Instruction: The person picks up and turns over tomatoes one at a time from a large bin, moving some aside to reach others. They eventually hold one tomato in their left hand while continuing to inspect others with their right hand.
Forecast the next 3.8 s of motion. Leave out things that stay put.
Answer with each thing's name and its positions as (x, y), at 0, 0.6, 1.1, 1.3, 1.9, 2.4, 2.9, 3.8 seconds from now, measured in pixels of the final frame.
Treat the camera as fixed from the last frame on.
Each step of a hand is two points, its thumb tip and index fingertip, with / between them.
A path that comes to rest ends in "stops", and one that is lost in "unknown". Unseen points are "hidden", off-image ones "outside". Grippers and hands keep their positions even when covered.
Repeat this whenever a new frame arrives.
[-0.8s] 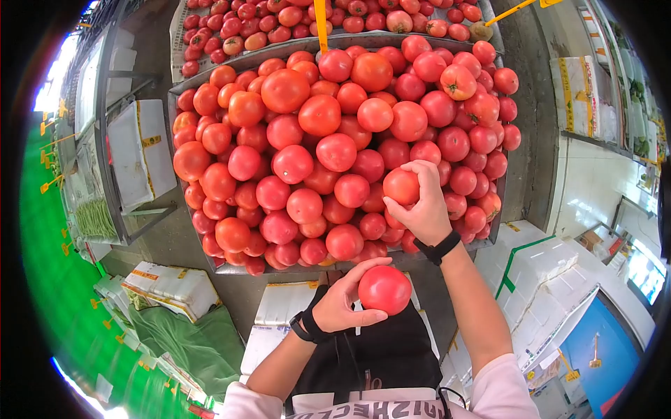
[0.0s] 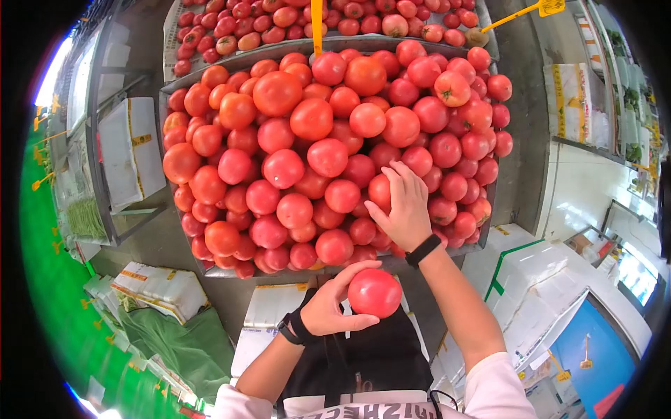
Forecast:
large pink-red tomato: (374, 293) (371, 297) (362, 290) (362, 288) (355, 283) (364, 282) (367, 278) (379, 275)
red tomato with yellowish top: (452, 88) (444, 85) (404, 126) (380, 157) stops
pink-red tomato: (476, 114) (476, 114) (476, 114) (476, 114) (474, 112) (436, 95) (391, 86) (395, 87)
left hand: (376, 324)/(378, 262) (376, 329)/(372, 265) (366, 321)/(363, 259) (367, 318)/(364, 258) (361, 314)/(357, 252) (370, 312)/(366, 253) (375, 307)/(367, 249) (388, 304)/(380, 248)
right hand: (375, 199)/(389, 167) (432, 82)/(456, 69) (392, 142)/(408, 105) (370, 175)/(379, 135) (468, 105)/(487, 94) (424, 107)/(444, 75) (394, 94)/(402, 61) (458, 135)/(469, 105)

